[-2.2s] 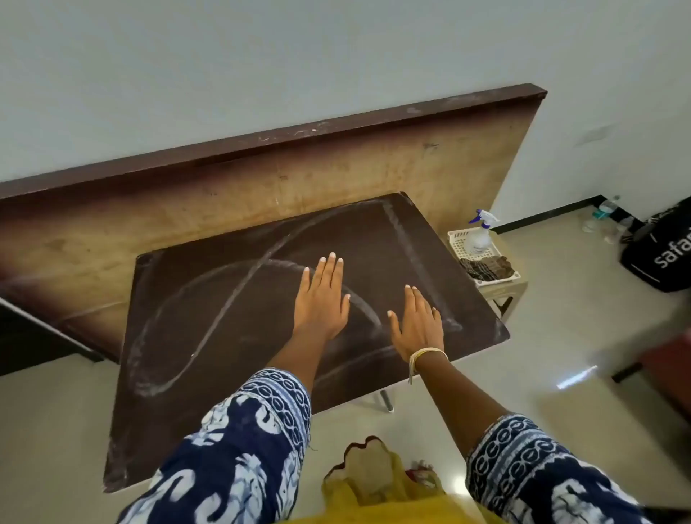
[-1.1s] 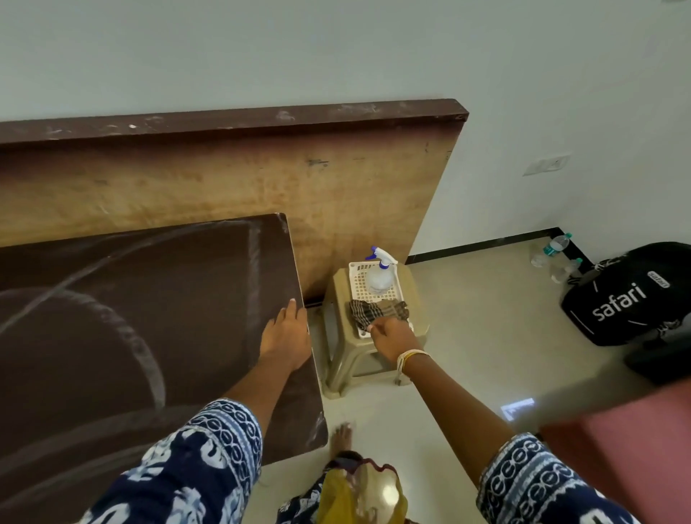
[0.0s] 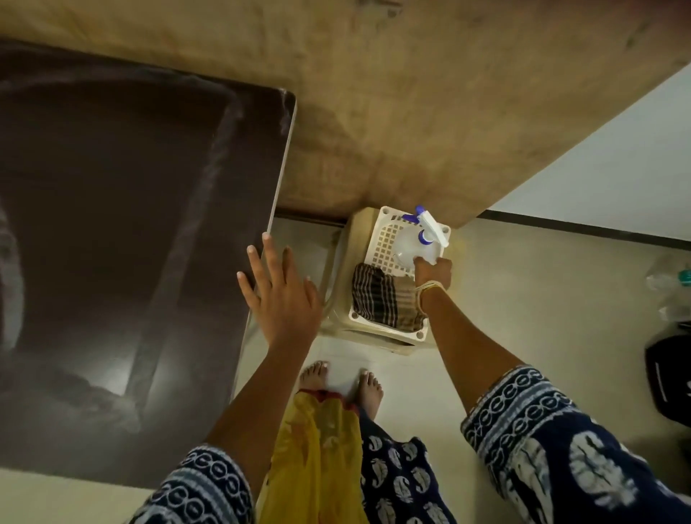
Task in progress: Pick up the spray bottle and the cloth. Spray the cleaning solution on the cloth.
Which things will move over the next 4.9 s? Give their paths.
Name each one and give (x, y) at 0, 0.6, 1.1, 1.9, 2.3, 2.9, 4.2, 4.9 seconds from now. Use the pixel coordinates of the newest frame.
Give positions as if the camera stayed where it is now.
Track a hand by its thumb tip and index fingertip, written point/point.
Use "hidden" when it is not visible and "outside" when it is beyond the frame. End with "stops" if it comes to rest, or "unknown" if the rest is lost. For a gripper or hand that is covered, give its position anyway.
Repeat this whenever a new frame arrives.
white spray bottle with blue trigger: (419, 242) (421, 252) (447, 294) (468, 314) (474, 310) (469, 318) (317, 475) outside
brown plaid cloth: (387, 298) (387, 298) (387, 298) (395, 298) (401, 299) (395, 271) (195, 391) outside
left hand: (304, 283)/(286, 255) (301, 289)/(298, 278) (312, 299)/(303, 284) (370, 291)/(352, 281) (387, 295)/(361, 285) (391, 258)/(387, 262) (209, 340)/(214, 331) outside
right hand: (416, 257)/(432, 259) (429, 230)/(436, 235) (449, 244)/(441, 245) (491, 259)/(474, 261) (499, 256)/(480, 262) (491, 257)/(473, 259) (352, 433)/(323, 394) outside

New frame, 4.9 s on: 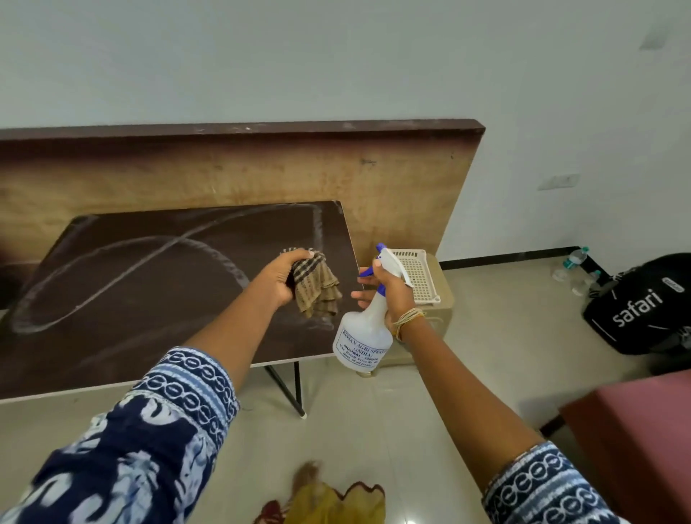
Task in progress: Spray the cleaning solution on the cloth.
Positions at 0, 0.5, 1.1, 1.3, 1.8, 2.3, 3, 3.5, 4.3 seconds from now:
white spray bottle with blue trigger: (369, 324) (263, 322) (219, 306) (228, 292) (218, 285) (188, 285) (186, 283) (180, 271) (205, 256)
brown plaid cloth: (315, 284) (216, 294) (183, 270) (181, 252) (176, 247) (158, 238) (149, 231) (150, 228) (157, 223)
left hand: (312, 260)/(315, 263) (209, 271)/(211, 273) (188, 261)/(197, 264) (189, 252)/(197, 252) (176, 233)/(189, 238) (151, 216)/(173, 230) (143, 210)/(161, 220) (143, 207)/(161, 217) (152, 202)/(167, 211)
right hand: (372, 264)/(359, 272) (259, 263)/(254, 269) (215, 254)/(213, 258) (220, 246)/(217, 247) (196, 241)/(196, 244) (167, 227)/(172, 240) (161, 229)/(168, 236) (162, 220)/(159, 227) (188, 212)/(193, 219)

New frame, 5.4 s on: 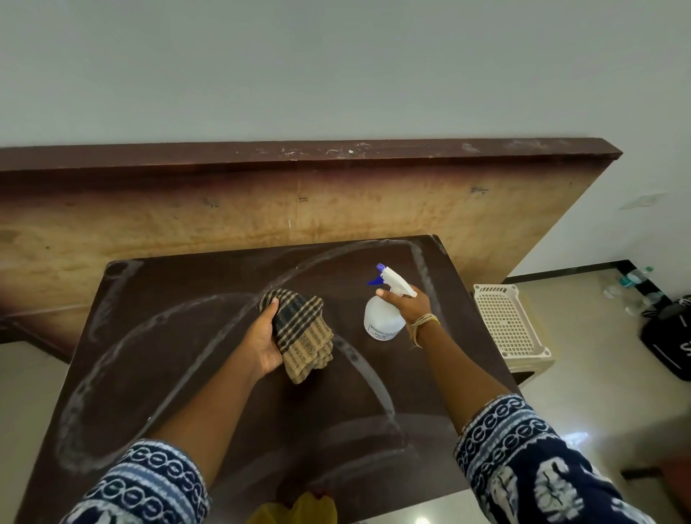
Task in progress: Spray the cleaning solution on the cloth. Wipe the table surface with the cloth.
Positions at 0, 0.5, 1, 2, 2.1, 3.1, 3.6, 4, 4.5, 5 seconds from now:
brown plaid cloth: (300, 333) (299, 359) (257, 379) (171, 335) (173, 339) (167, 274) (162, 273) (124, 322) (156, 309) (167, 302)
left hand: (282, 303)/(302, 314) (288, 327)/(298, 333) (233, 357)/(230, 349) (93, 348)/(88, 337) (89, 338)/(86, 333) (79, 338)/(102, 340) (80, 338)/(103, 340) (80, 341)/(99, 340) (70, 369)/(92, 363) (57, 410)/(81, 409)
right hand: (375, 297)/(386, 292) (316, 318)/(295, 344) (250, 358)/(241, 368) (136, 347)/(167, 324) (141, 343)/(162, 322) (139, 278)/(152, 258) (138, 277)/(148, 257) (97, 340)/(96, 318) (129, 317)/(132, 296) (135, 312)/(140, 292)

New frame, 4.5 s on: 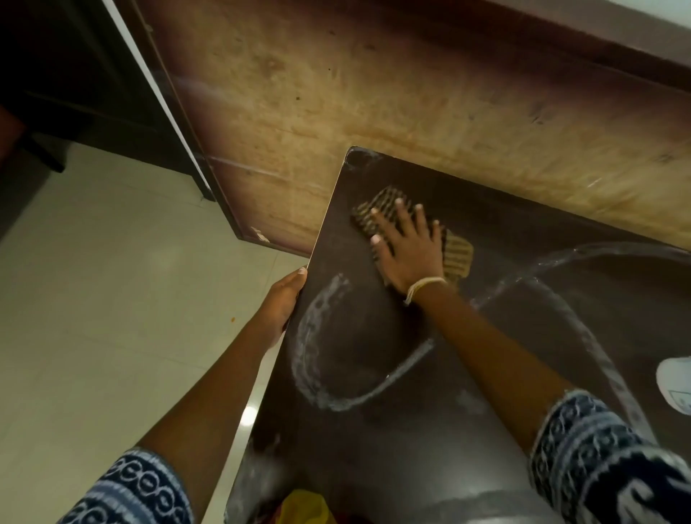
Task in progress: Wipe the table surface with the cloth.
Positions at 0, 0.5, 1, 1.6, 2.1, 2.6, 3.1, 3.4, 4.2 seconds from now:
brown plaid cloth: (408, 238) (421, 232) (362, 320) (339, 444) (342, 436) (551, 435) (531, 382) (561, 356) (487, 249)
left hand: (305, 269)/(323, 271) (290, 314)/(301, 316) (260, 384)/(277, 387) (262, 387)/(283, 383) (259, 388)/(278, 387) (293, 410)/(287, 371) (376, 396)/(368, 352) (420, 362)/(411, 322) (447, 324)/(428, 288)
right hand: (378, 234)/(381, 207) (385, 231)/(389, 205) (338, 333)/(325, 296) (315, 469)/(291, 431) (302, 471)/(301, 421) (532, 404)/(560, 395) (516, 376)/(537, 351) (534, 330)/(556, 315) (459, 249)/(464, 222)

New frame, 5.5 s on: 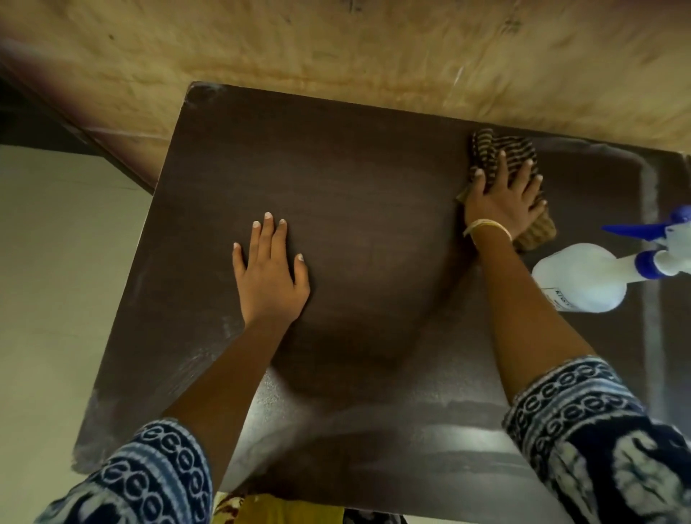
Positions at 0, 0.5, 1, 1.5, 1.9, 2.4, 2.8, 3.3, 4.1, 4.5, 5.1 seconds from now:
brown plaid cloth: (507, 186) (397, 313) (348, 363) (521, 398) (283, 440) (360, 425) (488, 427) (489, 391) (634, 443) (683, 440) outside
left hand: (295, 256)/(277, 224) (293, 268)/(280, 236) (247, 363)/(246, 323) (242, 376)/(241, 335) (219, 397)/(226, 354) (223, 396)/(226, 352) (300, 401)/(301, 356) (429, 413)/(425, 368) (526, 409)/(519, 366) (541, 413)/(532, 366) (543, 388)/(539, 350)
right hand: (474, 175)/(498, 158) (381, 330)/(377, 290) (308, 395)/(319, 351) (485, 378)/(520, 358) (249, 466)/(258, 415) (311, 423)/(342, 388) (472, 437)/(499, 404) (461, 412)/(470, 370) (608, 452)/(622, 412) (641, 432)/(663, 402) (650, 334)/(680, 316)

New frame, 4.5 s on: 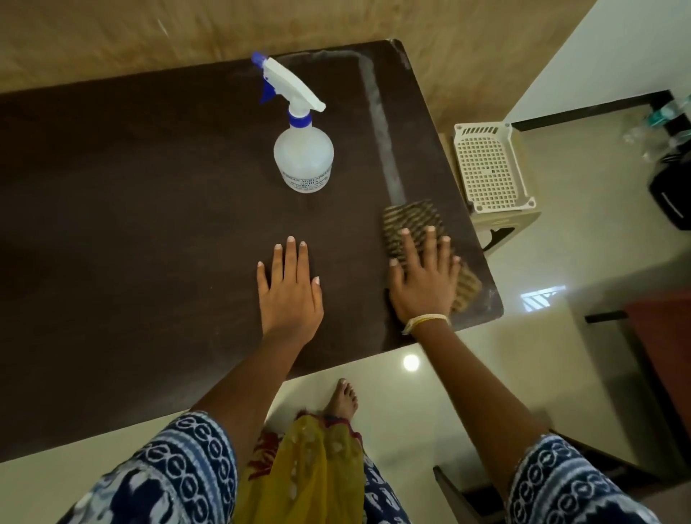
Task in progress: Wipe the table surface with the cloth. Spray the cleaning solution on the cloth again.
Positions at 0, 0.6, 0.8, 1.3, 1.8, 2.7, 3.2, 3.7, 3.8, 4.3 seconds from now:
white spray bottle with blue trigger: (303, 147) (303, 147) (303, 147) (305, 137) (311, 168) (279, 201) (272, 207) (257, 208) (240, 205) (178, 169)
brown plaid cloth: (426, 254) (422, 183) (381, 179) (384, 170) (394, 141) (360, 136) (350, 132) (336, 130) (331, 134) (316, 151)
left hand: (313, 277)/(297, 244) (312, 258)/(302, 231) (310, 236)/(291, 211) (323, 113)/(287, 104) (322, 136)/(307, 100) (298, 174)/(320, 163) (292, 173)/(308, 169) (269, 178)/(286, 163) (251, 181)/(265, 154) (178, 141)/(141, 106)
right hand: (396, 262)/(410, 233) (390, 187)/(410, 165) (352, 189)/(363, 166) (367, 176)/(373, 163) (421, 106)/(390, 112) (376, 99)/(349, 116) (366, 93)/(340, 107) (351, 95)/(324, 105) (346, 99)/(318, 110) (328, 115)/(305, 129)

